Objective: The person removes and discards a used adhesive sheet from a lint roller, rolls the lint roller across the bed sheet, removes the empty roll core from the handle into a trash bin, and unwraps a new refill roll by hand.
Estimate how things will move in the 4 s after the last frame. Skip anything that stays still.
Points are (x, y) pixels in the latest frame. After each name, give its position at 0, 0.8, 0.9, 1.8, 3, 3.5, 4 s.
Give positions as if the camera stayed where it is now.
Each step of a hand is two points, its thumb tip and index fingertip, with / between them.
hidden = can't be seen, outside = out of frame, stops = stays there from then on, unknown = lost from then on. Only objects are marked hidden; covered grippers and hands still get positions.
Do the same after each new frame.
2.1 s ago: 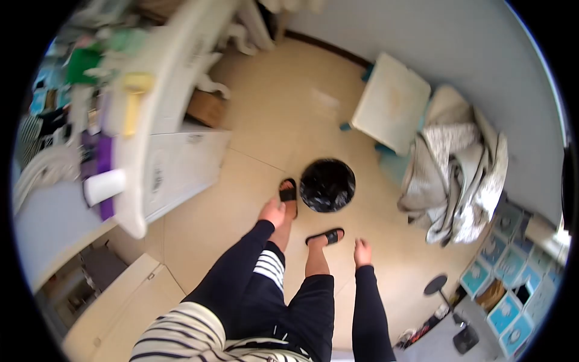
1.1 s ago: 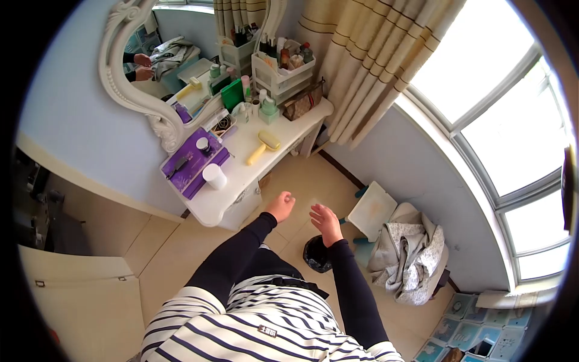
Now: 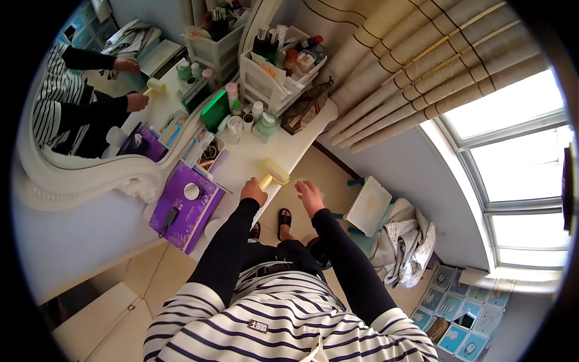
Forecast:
yellow lint roller: (270, 176) (273, 174) (269, 178) (256, 173) (395, 262) (411, 308) (413, 320)
translucent yellow roller cover: (276, 170) (283, 151) (282, 154) (266, 150) (275, 154) stops
used white adhesive sheet: hidden hidden hidden hidden (406, 266) (419, 313) (420, 326)
left hand: (262, 193)/(255, 185) (262, 195)/(257, 187) (260, 201)/(254, 193) (251, 201)/(243, 190) (375, 262)/(395, 255) (401, 311)/(417, 307) (406, 321)/(420, 318)
right hand: (300, 181)/(298, 183) (292, 146)/(286, 155) (288, 150)/(285, 157) (273, 153)/(278, 146) (406, 293)/(413, 281) (411, 332)/(416, 325) (410, 341)/(414, 334)

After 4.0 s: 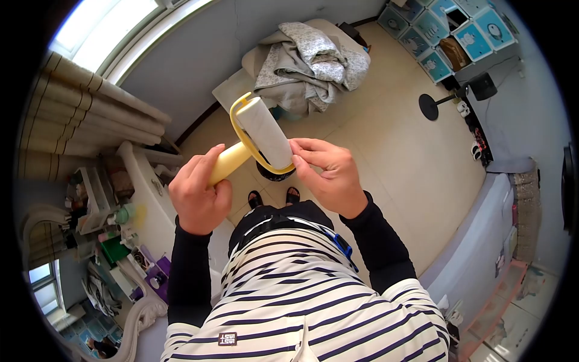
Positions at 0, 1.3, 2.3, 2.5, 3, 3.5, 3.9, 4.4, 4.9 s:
yellow lint roller: (253, 143) (232, 144) (209, 161) (207, 162) (203, 160) (194, 164) (188, 171) (204, 177) (208, 182)
used white adhesive sheet: (266, 133) (272, 135) (262, 144) (261, 147) (261, 145) (269, 145) (291, 145) (273, 162) (265, 156)
left hand: (216, 178)/(221, 146) (201, 166)/(208, 147) (191, 181)/(193, 167) (189, 180)/(191, 168) (185, 179)/(187, 166) (177, 183)/(178, 170) (173, 190)/(174, 179) (190, 194)/(191, 183) (194, 198)/(194, 187)
right hand: (299, 160)/(289, 146) (316, 126)/(310, 129) (305, 131)/(301, 133) (304, 136)/(300, 138) (304, 137)/(301, 138) (312, 145)/(310, 146) (304, 151)/(304, 153) (274, 160)/(274, 161) (276, 162)/(276, 165)

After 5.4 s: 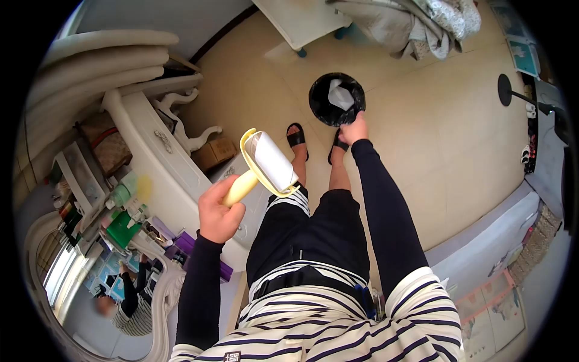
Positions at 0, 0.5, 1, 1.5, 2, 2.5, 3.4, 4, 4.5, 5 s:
yellow lint roller: (261, 169) (220, 244) outside hidden hidden hidden hidden hidden hidden hidden
left hand: (235, 204)/(237, 177) (213, 305)/(245, 263) outside outside outside outside outside outside outside outside
right hand: (344, 123)/(354, 113) (406, 234)/(412, 182) unknown

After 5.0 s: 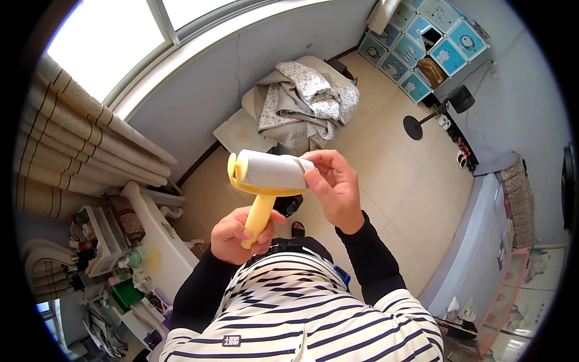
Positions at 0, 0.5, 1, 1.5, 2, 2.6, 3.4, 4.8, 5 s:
yellow lint roller: (270, 183) (269, 179) (273, 175) (257, 166) (271, 176) (288, 183) (292, 186) (316, 205) (356, 213)
left hand: (243, 233)/(280, 218) (244, 231)/(281, 217) (248, 229)/(284, 211) (245, 222)/(272, 196) (258, 214)/(253, 187) (271, 219)/(261, 191) (273, 218)/(267, 193) (294, 225)/(298, 206) (331, 226)/(341, 209)
right hand: (308, 175)/(305, 160) (297, 188)/(307, 159) (299, 187)/(319, 151) (298, 198)/(310, 158) (346, 187)/(325, 135) (353, 175)/(301, 170) (368, 160)/(307, 147) (336, 199)/(337, 184) (376, 210)/(368, 200)

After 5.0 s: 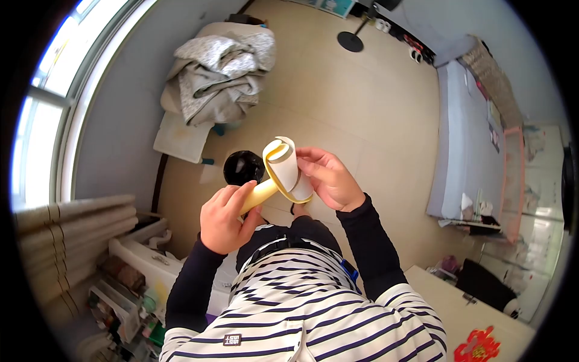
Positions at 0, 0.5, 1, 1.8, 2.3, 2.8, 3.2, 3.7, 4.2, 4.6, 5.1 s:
yellow lint roller: (279, 177) (420, 147) (456, 125) (480, 92) (494, 100) (504, 119) (503, 143) (476, 175) (471, 187) (472, 171) (471, 139)
left hand: (256, 206)/(255, 183) (406, 156)/(411, 141) (447, 121)/(451, 114) (475, 84)/(478, 84) (492, 93)/(493, 94) (502, 111)/(504, 114) (503, 136)/(503, 138) (477, 170)/(477, 173) (471, 181)/(471, 184) (473, 165)/(472, 168) (472, 133)/(471, 136)
right hand: (303, 162)/(289, 153) (434, 143)/(425, 138) (463, 123)/(457, 119) (484, 97)/(479, 95) (497, 104)/(494, 100) (505, 124)/(503, 122) (494, 150)/(492, 149) (464, 153)/(462, 152) (462, 149)/(460, 147) (462, 147)/(460, 146) (462, 136)/(460, 136)

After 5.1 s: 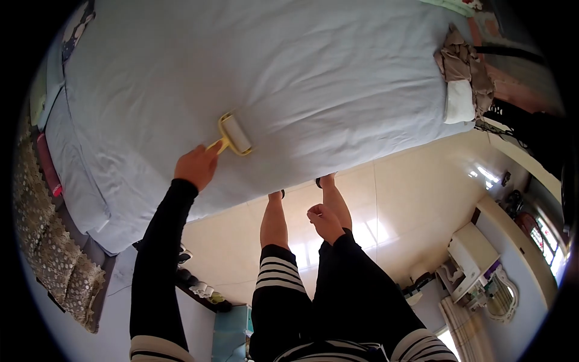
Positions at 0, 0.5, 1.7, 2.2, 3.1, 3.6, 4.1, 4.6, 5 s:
yellow lint roller: (231, 137) (160, 193) (279, 157) (158, 211) (103, 202) (103, 130) (146, 213) (128, 211) (67, 118)
left hand: (213, 158)/(217, 143) (149, 210)/(150, 198) (259, 173)/(272, 158) (150, 227)/(154, 214) (111, 217)/(103, 206) (108, 139)/(106, 130) (154, 230)/(148, 220) (135, 232)/(127, 221) (72, 127)/(69, 123)
right hand: (308, 213)/(309, 214) (284, 220)/(284, 219) (291, 230)/(292, 228) (203, 231)/(209, 222) (157, 156)/(153, 136) (163, 153)/(162, 130) (160, 155)/(157, 134) (121, 99)/(119, 83) (123, 99)/(119, 82)

